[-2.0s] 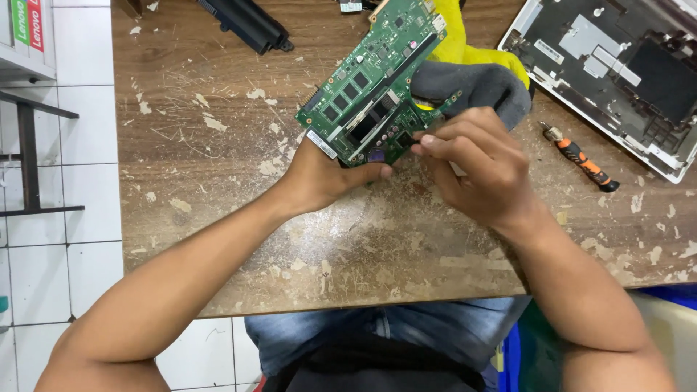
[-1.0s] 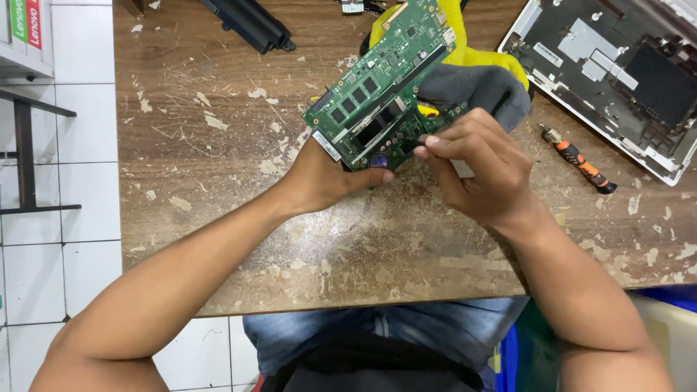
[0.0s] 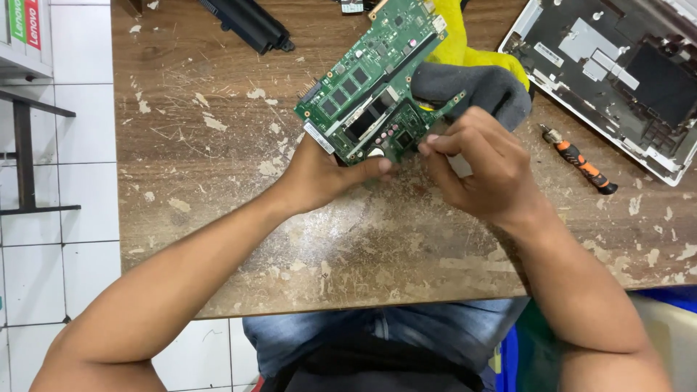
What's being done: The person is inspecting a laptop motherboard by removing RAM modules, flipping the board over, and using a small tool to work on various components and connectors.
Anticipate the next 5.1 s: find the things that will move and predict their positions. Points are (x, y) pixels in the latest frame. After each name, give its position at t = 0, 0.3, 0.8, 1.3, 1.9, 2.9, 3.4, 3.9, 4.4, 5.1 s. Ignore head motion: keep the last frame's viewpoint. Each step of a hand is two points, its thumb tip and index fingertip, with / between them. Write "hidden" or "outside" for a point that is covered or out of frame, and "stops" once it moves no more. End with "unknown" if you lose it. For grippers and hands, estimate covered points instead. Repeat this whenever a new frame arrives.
green laptop motherboard: (377, 87) (372, 85) (377, 89) (384, 96) (393, 109) (396, 118) (399, 109) (411, 162) (404, 166) (397, 167)
small black brush tool: (425, 146) (424, 149) (421, 156) (422, 156) (429, 138) (434, 135) (521, 96) (487, 100) (465, 113) (460, 118)
left hand: (385, 161)/(376, 122) (384, 164)/(376, 127) (390, 165)/(373, 124) (387, 158)/(368, 116) (390, 164)/(388, 129) (388, 157)/(378, 126) (379, 165)/(375, 152) (362, 133)/(391, 128) (378, 142)/(396, 139) (368, 150)/(363, 149)
right hand: (423, 139)/(427, 151) (435, 144)/(435, 155) (427, 155)/(430, 163) (417, 151)/(418, 162) (432, 141)/(435, 147) (440, 130)/(447, 132) (532, 71)/(553, 61) (481, 82)/(491, 74) (452, 104)/(457, 97) (446, 109)/(456, 97)

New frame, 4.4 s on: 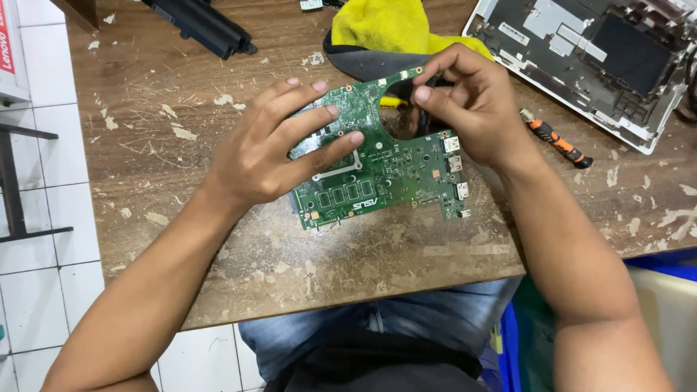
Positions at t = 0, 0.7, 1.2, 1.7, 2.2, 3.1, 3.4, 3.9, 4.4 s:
small black brush tool: (429, 100) (425, 105) (428, 116) (432, 130) (433, 143) (429, 140) (429, 143) (435, 147) (456, 126)
left hand: (344, 137)/(358, 132) (334, 145)/(328, 145) (333, 152)/(324, 156) (335, 153)/(323, 156) (328, 154)/(330, 149) (320, 127)/(319, 128) (292, 113)/(318, 120) (287, 98)/(316, 91) (334, 129)/(331, 100)
right hand: (415, 92)/(420, 84) (411, 97)/(419, 84) (412, 104)/(423, 93) (413, 105)/(417, 88) (417, 113)/(424, 100) (411, 112)/(424, 104) (409, 115)/(420, 106) (409, 123)/(418, 113) (433, 133)/(429, 110)

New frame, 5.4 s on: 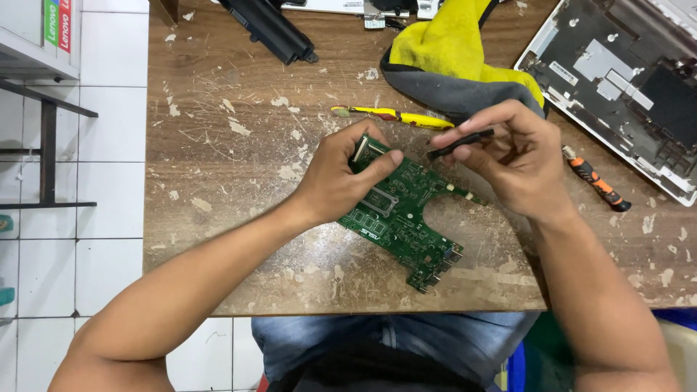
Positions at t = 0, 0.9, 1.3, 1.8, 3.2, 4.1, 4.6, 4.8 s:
green laptop motherboard: (403, 212) (400, 215) (401, 219) (401, 222) (406, 227) (407, 226) (408, 221) (407, 220)
small black brush tool: (461, 144) (441, 148) (437, 146) (436, 148) (446, 150) (445, 155) (443, 155) (443, 149)
left hand: (400, 156)/(385, 160) (394, 170)/(394, 145) (396, 173)/(397, 167) (401, 180)/(400, 154) (410, 186)/(404, 139) (410, 187)/(404, 142) (408, 181)/(400, 138) (411, 179)/(400, 136)
right hand: (453, 154)/(459, 131) (439, 155)/(439, 134) (433, 155)/(430, 135) (429, 156)/(428, 134) (434, 155)/(441, 142) (430, 165)/(435, 155) (425, 166)/(431, 154) (423, 156)/(430, 143)

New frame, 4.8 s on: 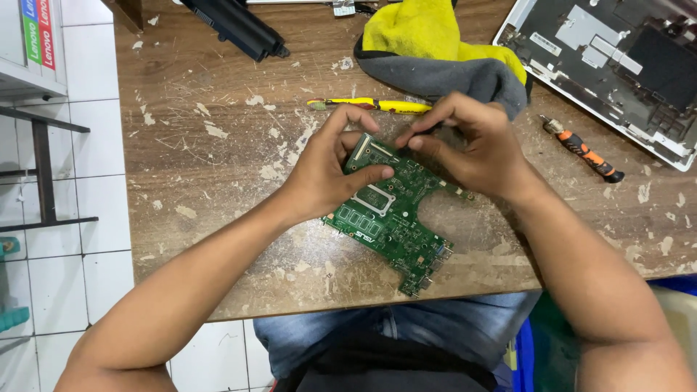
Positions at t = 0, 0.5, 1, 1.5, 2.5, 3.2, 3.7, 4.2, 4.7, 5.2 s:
small black brush tool: (421, 135) (415, 147) (415, 138) (410, 148) (419, 131) (420, 132) (419, 135) (416, 137) (414, 136) (420, 131)
left hand: (392, 168)/(377, 125) (386, 168)/(370, 131) (388, 168)/(372, 131) (391, 172)/(376, 133) (391, 170)/(386, 153) (394, 167)/(384, 141) (392, 169)/(383, 145) (393, 171)/(385, 146) (391, 171)/(376, 146) (396, 177)/(373, 144)
right hand: (402, 144)/(407, 130) (395, 156)/(401, 149) (400, 142)/(408, 136) (393, 153)/(402, 146) (396, 137)/(400, 121) (404, 134)/(409, 121) (403, 136)/(407, 124) (398, 139)/(403, 127) (398, 143)/(401, 126) (402, 140)/(407, 124)

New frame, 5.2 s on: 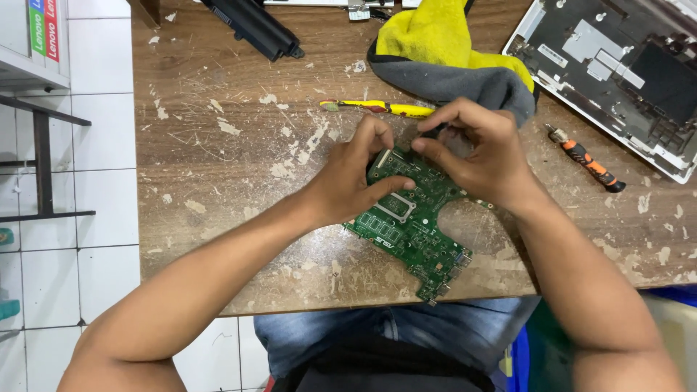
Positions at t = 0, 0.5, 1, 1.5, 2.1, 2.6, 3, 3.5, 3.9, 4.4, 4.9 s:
small black brush tool: (431, 135) (443, 133) (425, 131) (437, 139) (453, 140) (420, 136) (455, 143) (429, 143) (434, 142) (445, 139) (427, 134)
right hand: (413, 143)/(419, 127) (427, 140)/(432, 126) (409, 135)/(414, 122) (419, 150)/(424, 136) (437, 149)/(440, 135) (403, 143)/(410, 128) (438, 148)/(443, 135) (408, 152)/(415, 139) (414, 149)/(419, 135) (424, 148)/(428, 135) (412, 141)/(416, 129)

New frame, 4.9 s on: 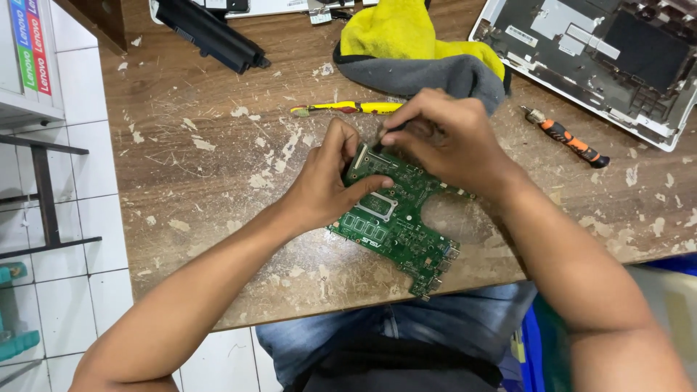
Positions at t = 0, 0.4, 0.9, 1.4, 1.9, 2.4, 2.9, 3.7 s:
small black brush tool: (394, 131) (409, 137) (412, 133) (414, 142) (419, 142) (431, 132) (394, 137) (404, 143)
right hand: (381, 139)/(382, 126) (394, 148)/(392, 138) (397, 140)/(398, 128) (395, 152)/(397, 142) (408, 157)/(413, 143) (417, 143)/(424, 133) (378, 146)/(390, 138) (392, 151)/(399, 141)

